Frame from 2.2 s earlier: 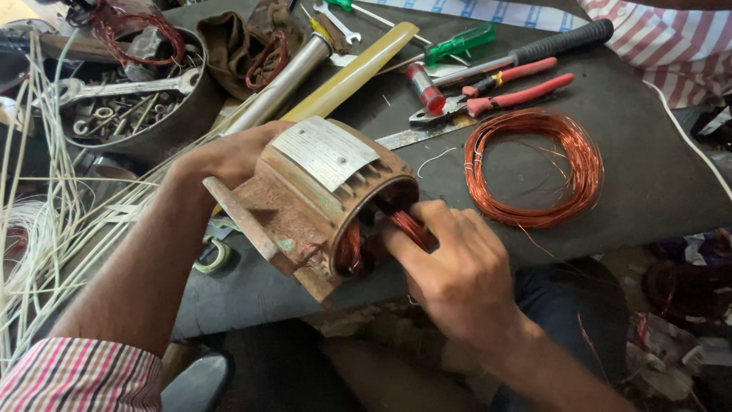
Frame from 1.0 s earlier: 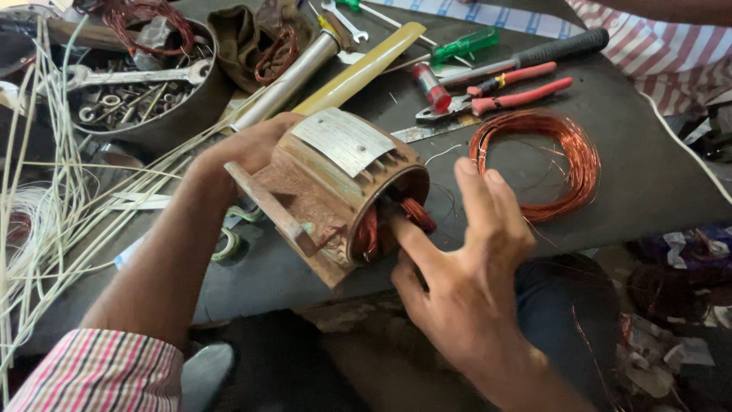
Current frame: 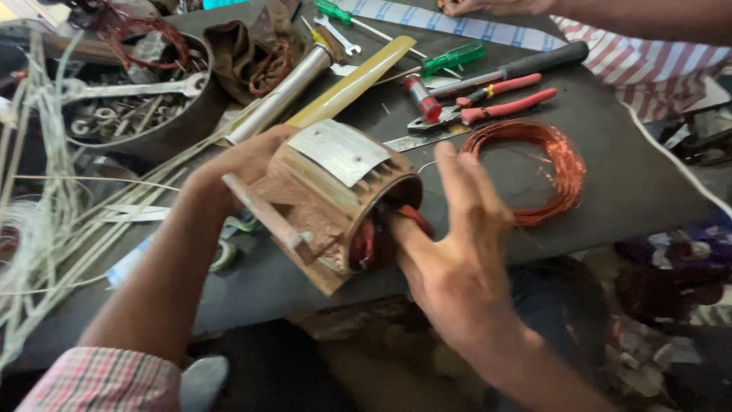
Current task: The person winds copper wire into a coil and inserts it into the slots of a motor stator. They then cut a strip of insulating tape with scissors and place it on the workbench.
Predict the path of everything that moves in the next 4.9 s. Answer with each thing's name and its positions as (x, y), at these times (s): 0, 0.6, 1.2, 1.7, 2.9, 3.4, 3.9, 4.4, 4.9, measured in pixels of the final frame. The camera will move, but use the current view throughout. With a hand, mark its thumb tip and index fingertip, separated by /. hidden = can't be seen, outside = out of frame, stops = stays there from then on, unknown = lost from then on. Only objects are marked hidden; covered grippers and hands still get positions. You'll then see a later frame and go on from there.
rusty motor stator housing: (328, 203) (298, 209) (290, 207) (293, 204) (374, 185) (375, 183) (376, 178) (330, 198) (299, 204)
copper wire winding bundle: (413, 220) (404, 226) (381, 217) (381, 213) hidden hidden hidden (394, 213) (392, 220)
left hand: (313, 174)/(316, 147) (289, 177)/(289, 139) (277, 181)/(291, 137) (277, 184)/(280, 135) (336, 168)/(343, 155) (330, 173)/(350, 142) (320, 161)/(343, 141) (297, 173)/(300, 131) (284, 169)/(286, 136)
right hand: (400, 247)/(394, 219) (397, 243)/(388, 227) (377, 245)/(362, 226) (381, 243)/(364, 218) unknown

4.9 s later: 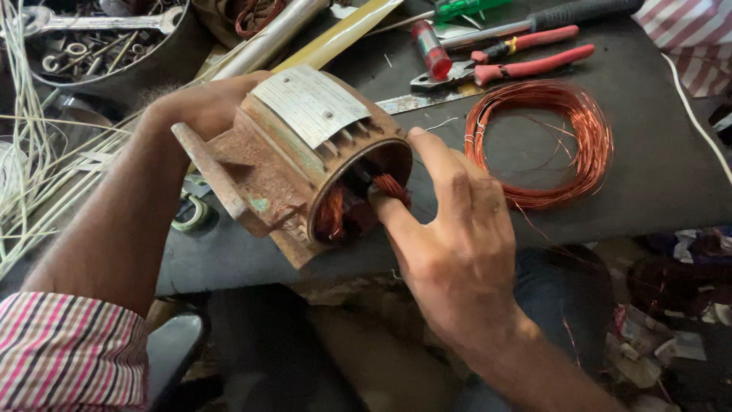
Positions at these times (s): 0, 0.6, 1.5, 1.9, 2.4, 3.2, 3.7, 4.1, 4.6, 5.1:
rusty motor stator housing: (300, 164) (286, 164) (285, 163) (284, 162) (301, 162) (328, 163) (309, 163) (290, 164) (265, 166) (283, 167)
copper wire winding bundle: (390, 189) (390, 188) (379, 188) (367, 182) (387, 187) (401, 176) (395, 177) (389, 178) stops
left hand: (283, 124)/(288, 88) (271, 137)/(280, 88) (267, 142)/(280, 87) (272, 125)/(274, 87) (285, 120)/(285, 85) (295, 134)/(315, 97) (254, 130)/(295, 95) (267, 127)/(287, 95) (263, 129)/(274, 87) (270, 140)/(278, 97)
right hand: (383, 205)/(384, 195) (371, 206)/(376, 191) (356, 211)/(358, 184) (363, 205)/(354, 182) (388, 205)/(390, 194) (390, 206)/(395, 181) (389, 195)/(398, 187) (386, 195)/(391, 187) (381, 199)/(389, 195) (388, 210)/(385, 191)

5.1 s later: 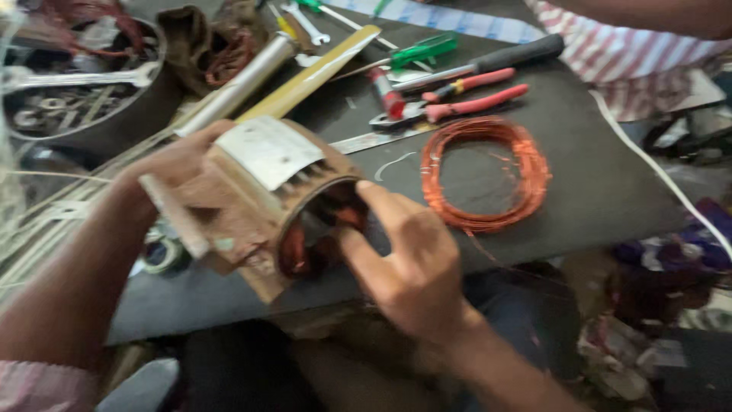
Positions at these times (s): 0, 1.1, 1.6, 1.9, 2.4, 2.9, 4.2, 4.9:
rusty motor stator housing: (257, 204) (300, 194) (298, 197) (292, 199) (272, 201) (242, 208) (313, 196) (301, 203)
copper wire winding bundle: (348, 215) (361, 206) (361, 210) (361, 210) (353, 215) (341, 224) (371, 206) (364, 211)
left hand: (243, 179)/(251, 138) (276, 175)/(291, 137) (279, 159)/(294, 137) (266, 166)/(292, 138) (255, 170)/(259, 127) (232, 191)/(247, 130) (290, 164)/(299, 138) (281, 175)/(298, 148)
right hand: (350, 242)/(345, 224) (349, 229)/(360, 212) (351, 234)/(358, 215) (345, 233)/(356, 219) (349, 238)/(351, 230) (340, 249)/(339, 230) (358, 227)/(368, 214) (357, 233)/(358, 223)

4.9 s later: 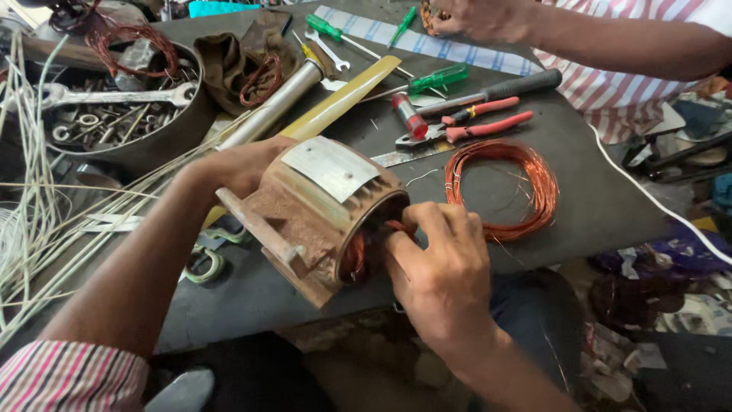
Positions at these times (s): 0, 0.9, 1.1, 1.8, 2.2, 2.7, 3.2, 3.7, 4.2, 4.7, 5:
rusty motor stator housing: (317, 217) (297, 211) (301, 213) (325, 213) (331, 211) (327, 215) (327, 211) (315, 207) (327, 198) (317, 204) (309, 205)
copper wire winding bundle: (395, 225) (373, 224) (379, 222) hidden hidden hidden hidden (393, 220) (404, 217) (409, 217) (411, 218)
left hand: (300, 191)/(314, 166) (283, 183)/(294, 155) (288, 172)/(292, 160) (303, 180)/(316, 178) (314, 169)/(322, 178) (306, 182)/(309, 181) (301, 172)/(307, 173) (299, 183)/(308, 163) (291, 173)/(296, 180) (296, 174)/(308, 173) (289, 178)/(295, 177)
right hand: (388, 245)/(390, 236) (384, 251)/(377, 232) (387, 248)/(385, 232) (404, 257)/(415, 235) (654, 100)/(729, 56) outside/(699, 46) (430, 250)/(430, 223) (385, 246)/(391, 229) (389, 237)/(396, 226) (389, 243)/(395, 219) (392, 243)/(395, 224)

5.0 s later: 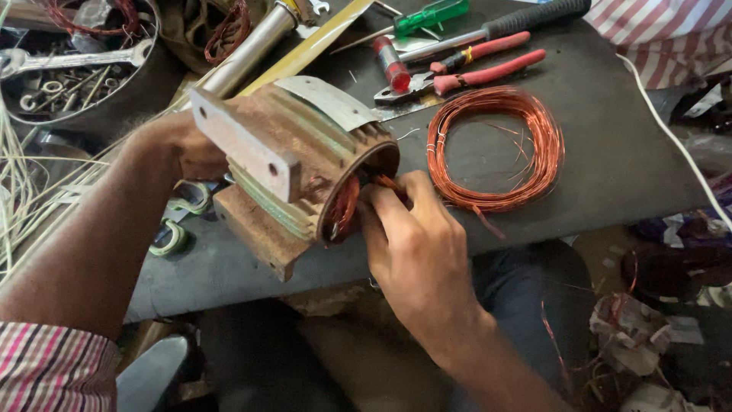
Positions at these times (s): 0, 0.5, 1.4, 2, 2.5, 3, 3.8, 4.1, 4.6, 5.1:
rusty motor stator housing: (297, 169) (283, 169) (235, 174) (223, 173) (220, 172) (215, 173) (223, 175) (226, 174) (240, 175) (270, 171)
copper wire winding bundle: (387, 183) (368, 191) (338, 198) (338, 195) (339, 195) (339, 195) (337, 200) (337, 197) (356, 193) (374, 186)
left hand: (272, 140)/(282, 139) (267, 141)/(279, 126) (267, 156)/(284, 137) (207, 168)/(225, 149) (204, 163)/(220, 145) (204, 156)/(220, 139) (207, 155)/(221, 140) (248, 153)/(260, 138) (229, 152)/(241, 142) (250, 157)/(270, 143)
right hand: (365, 212)/(367, 190) (359, 222)/(349, 198) (343, 231)/(347, 227) (342, 235)/(345, 224) (342, 232)/(343, 224) (342, 229)/(340, 218) (344, 239)/(349, 231) (345, 234)/(347, 228) (362, 226)/(358, 212) (359, 213)/(371, 199)

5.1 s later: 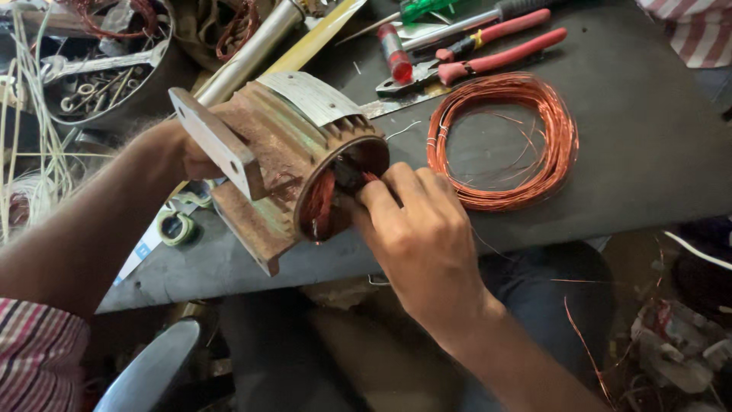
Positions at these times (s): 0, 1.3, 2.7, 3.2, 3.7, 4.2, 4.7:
rusty motor stator housing: (284, 164) (304, 163) (257, 158) (246, 160) (239, 162) (239, 160) (268, 162)
copper wire winding bundle: (371, 180) (381, 190) (347, 186) (343, 185) (341, 185) (348, 188) (373, 192)
left hand: (264, 150)/(284, 136) (275, 128)/(297, 129) (238, 154)/(257, 115) (238, 152)/(255, 123) (243, 151)/(257, 129) (234, 146)/(244, 135) (261, 126)/(269, 130)
right hand: (357, 208)/(367, 194) (365, 217)/(354, 188) (349, 224)/(344, 206) (349, 225)/(338, 204) (346, 224)/(341, 188) (352, 216)/(350, 207) (374, 226)/(364, 208)

